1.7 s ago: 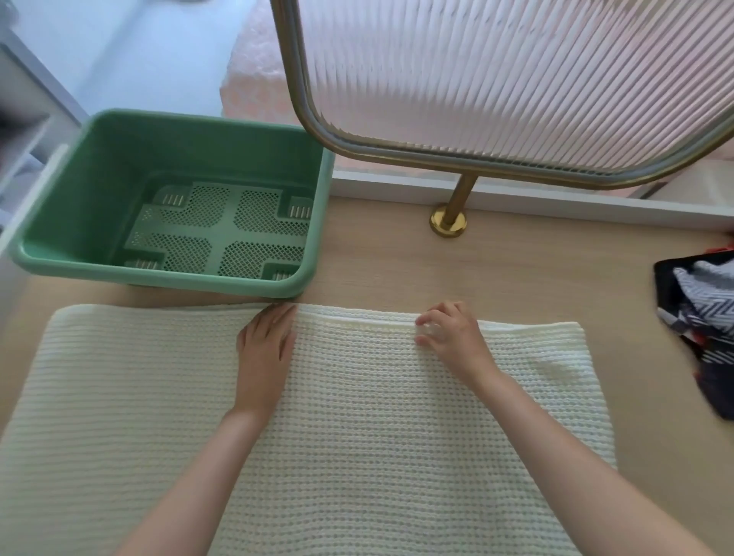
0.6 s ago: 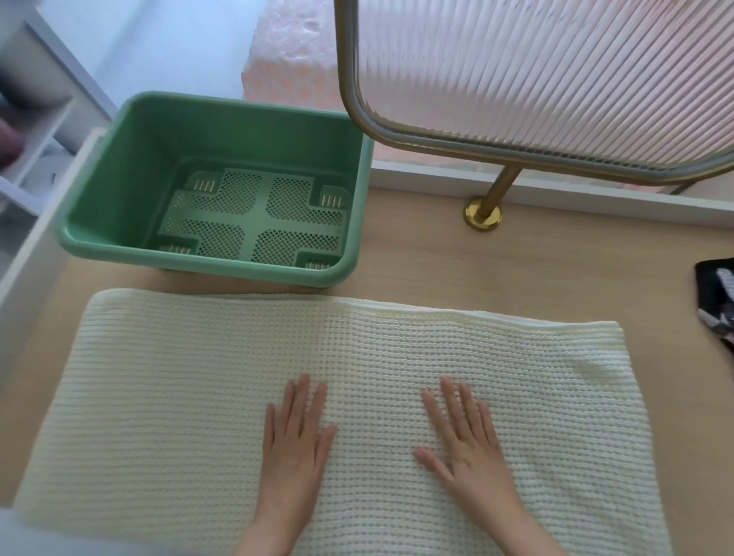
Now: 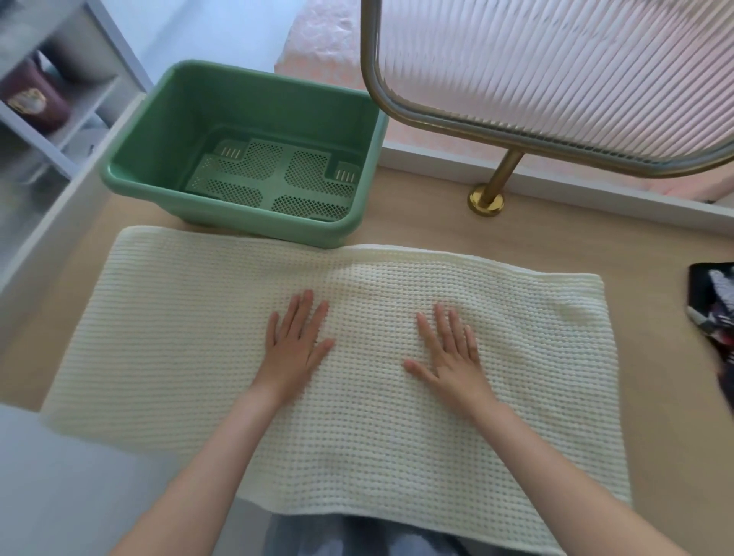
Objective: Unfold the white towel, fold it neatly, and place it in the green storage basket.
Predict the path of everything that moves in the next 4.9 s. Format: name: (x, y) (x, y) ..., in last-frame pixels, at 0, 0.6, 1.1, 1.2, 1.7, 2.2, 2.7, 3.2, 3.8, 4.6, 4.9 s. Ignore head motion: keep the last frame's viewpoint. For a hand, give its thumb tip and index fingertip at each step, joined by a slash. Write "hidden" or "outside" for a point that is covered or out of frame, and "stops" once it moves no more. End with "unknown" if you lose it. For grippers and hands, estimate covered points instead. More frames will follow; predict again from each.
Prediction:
white waffle-knit towel: (344, 361) (349, 363) (340, 351) (341, 353) (339, 351) (332, 353) (326, 356) (311, 369) (332, 367) (349, 369) (351, 368)
left hand: (329, 336)/(317, 298) (306, 512)/(331, 464) (314, 433)/(315, 433) (316, 428)/(316, 434) (313, 418)/(289, 439) (286, 410)/(280, 367) (294, 409)/(288, 365) (350, 416)/(338, 364) (368, 412)/(356, 366) (373, 399)/(360, 359) (379, 399)/(368, 355)
right hand: (408, 360)/(423, 311) (438, 542)/(413, 487) (417, 483)/(406, 458) (407, 496)/(391, 472) (395, 489)/(377, 467) (417, 506)/(419, 511) (463, 538)/(463, 534) (519, 543)/(523, 546) outside/(593, 553) (714, 523)/(695, 504) (641, 396)/(616, 409)

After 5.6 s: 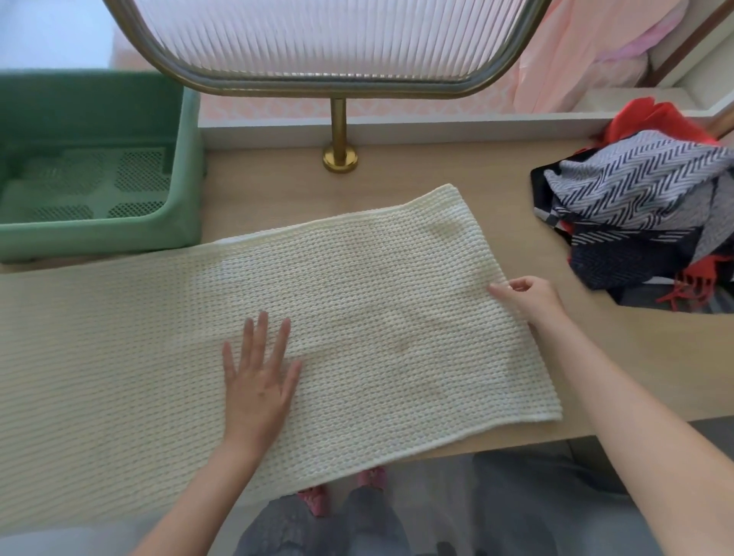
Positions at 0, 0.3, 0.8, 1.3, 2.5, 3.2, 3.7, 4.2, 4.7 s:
white waffle-knit towel: (235, 365) (239, 357) (252, 355) (275, 352) (276, 343) (250, 362) (197, 387) (120, 396) (110, 390)
left hand: (298, 362)/(284, 321) (317, 360)/(299, 320) (356, 362)/(339, 321) (451, 279)/(452, 248) (491, 308)/(464, 307) (449, 345)/(444, 339) (319, 426)/(316, 405) outside/(2, 506) outside
right hand: (484, 287)/(501, 291) (491, 311)/(515, 311) (511, 366)/(537, 363) (527, 342)/(538, 342) (460, 364)/(455, 342) (456, 220)/(458, 222) (295, 231)/(288, 217) outside outside

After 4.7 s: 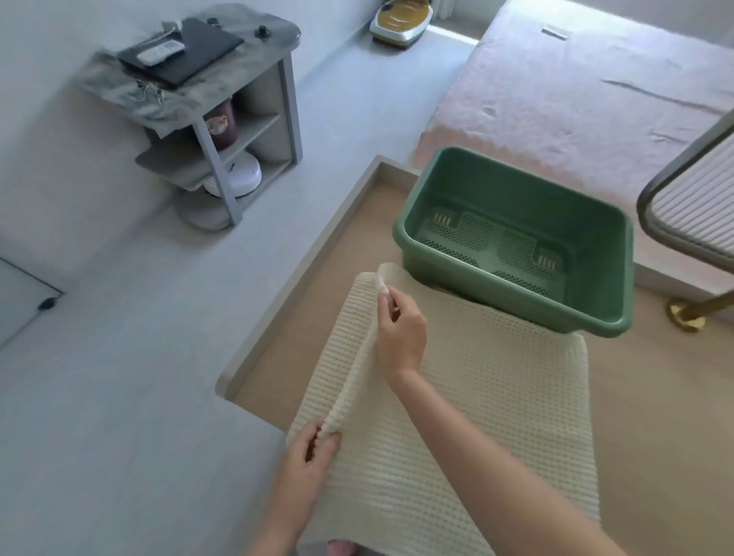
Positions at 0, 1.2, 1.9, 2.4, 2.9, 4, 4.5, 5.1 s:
white waffle-knit towel: (453, 418) (398, 387) (403, 389) (531, 447) (717, 534) outside outside outside
left hand: (344, 437)/(348, 438) (258, 389)/(256, 384) (302, 363)/(287, 350) (405, 401)/(399, 389) (557, 448)/(549, 428) (640, 451)/(641, 453) (662, 489)/(645, 477) (642, 550)/(635, 543)
right hand: (385, 293)/(377, 296) (325, 279)/(320, 273) (416, 376)/(432, 337) (543, 436)/(552, 396) (732, 510)/(723, 461) (678, 374)/(679, 374) (631, 379)/(617, 380) (683, 452)/(668, 417)

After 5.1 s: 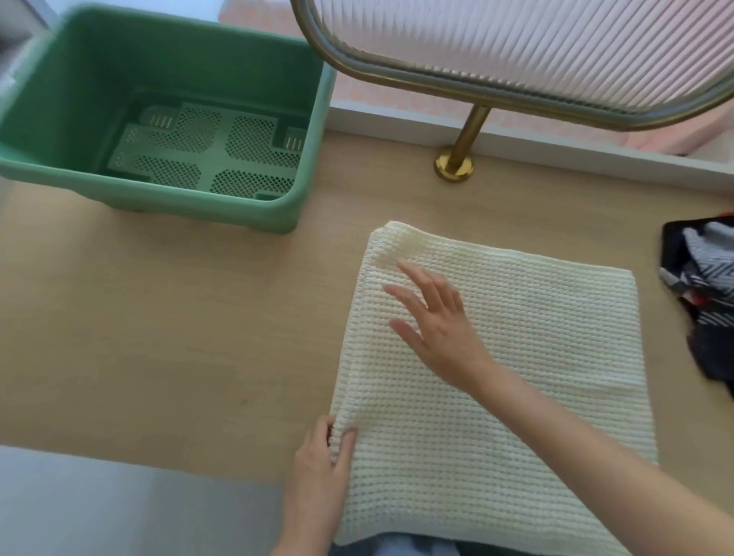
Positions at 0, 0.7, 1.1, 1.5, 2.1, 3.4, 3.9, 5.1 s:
white waffle-knit towel: (493, 384) (486, 396) (491, 400) (492, 398) (480, 399) (473, 391) (498, 407) (444, 427)
left hand: (354, 428)/(351, 423) (359, 422)/(334, 420) (320, 413)/(325, 407) (390, 352)/(361, 335) (367, 303)/(337, 289) (487, 385)/(490, 343) (624, 419)/(590, 404) (406, 469)/(407, 454)
right hand: (391, 320)/(389, 286) (611, 494)/(619, 464) (660, 548)/outside (643, 477)/(664, 483) (637, 400)/(639, 401) (630, 445)/(633, 440) (607, 506)/(606, 454) (433, 266)/(456, 231)

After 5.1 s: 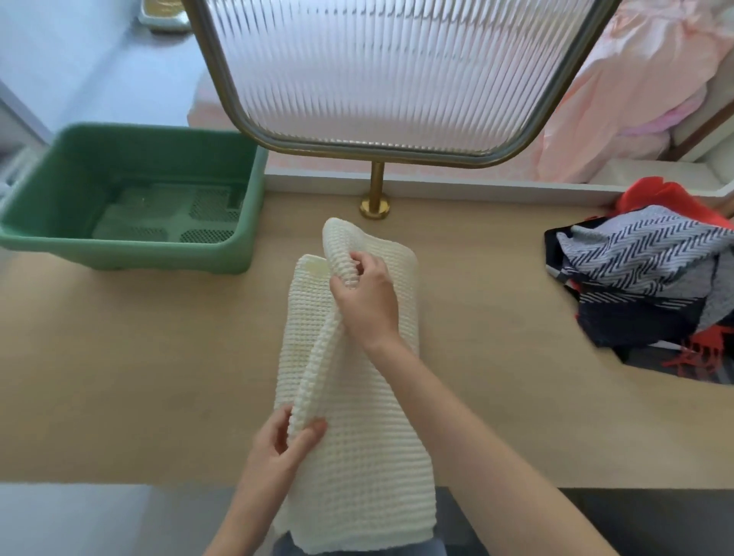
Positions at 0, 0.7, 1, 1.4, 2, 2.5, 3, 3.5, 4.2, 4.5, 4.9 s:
white waffle-knit towel: (356, 390) (338, 383) (335, 382) (341, 380) (345, 369) (343, 364) (346, 365) (330, 339) (348, 266) (348, 265) (357, 282)
left hand: (325, 423)/(327, 414) (279, 412)/(274, 418) (299, 346)/(278, 340) (287, 314)/(289, 314) (327, 320)/(326, 286) (313, 495)/(328, 442) (278, 491)/(317, 448) (279, 362)/(297, 344) (317, 245)/(302, 225) (310, 231)/(303, 241) (322, 317)/(310, 283)
right hand: (337, 272)/(353, 246) (328, 323)/(357, 282) (341, 330)/(364, 286) (371, 306)/(396, 299) (354, 328)/(374, 288) (431, 472)/(388, 434) (393, 481)/(379, 440) (381, 345)/(386, 348) (413, 207)/(396, 234) (372, 287)/(391, 271) (409, 270)/(407, 288)

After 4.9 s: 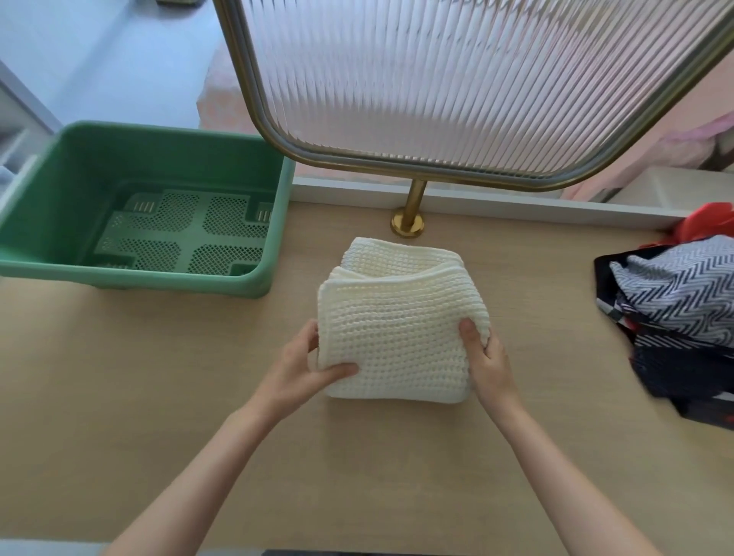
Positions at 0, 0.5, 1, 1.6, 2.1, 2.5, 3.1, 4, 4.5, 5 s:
white waffle-knit towel: (399, 327) (395, 379) (389, 385) (391, 392) (394, 393) (390, 389) (166, 324) (126, 216) (116, 215) (96, 208)
left hand: (362, 371)/(346, 327) (341, 361)/(330, 358) (374, 374)/(375, 331) (380, 377)/(332, 312) (381, 376)/(322, 315) (374, 380)/(343, 342) (87, 297)/(123, 249) (85, 188)/(50, 184) (60, 192)/(29, 165) (62, 199)/(62, 170)
right hand: (463, 318)/(451, 330) (455, 367)/(455, 367) (433, 366)/(437, 331) (426, 380)/(464, 331) (425, 384)/(467, 333) (426, 383)/(459, 337) (228, 319)/(297, 217) (151, 203)/(200, 184) (137, 205)/(187, 197) (97, 212)/(155, 162)

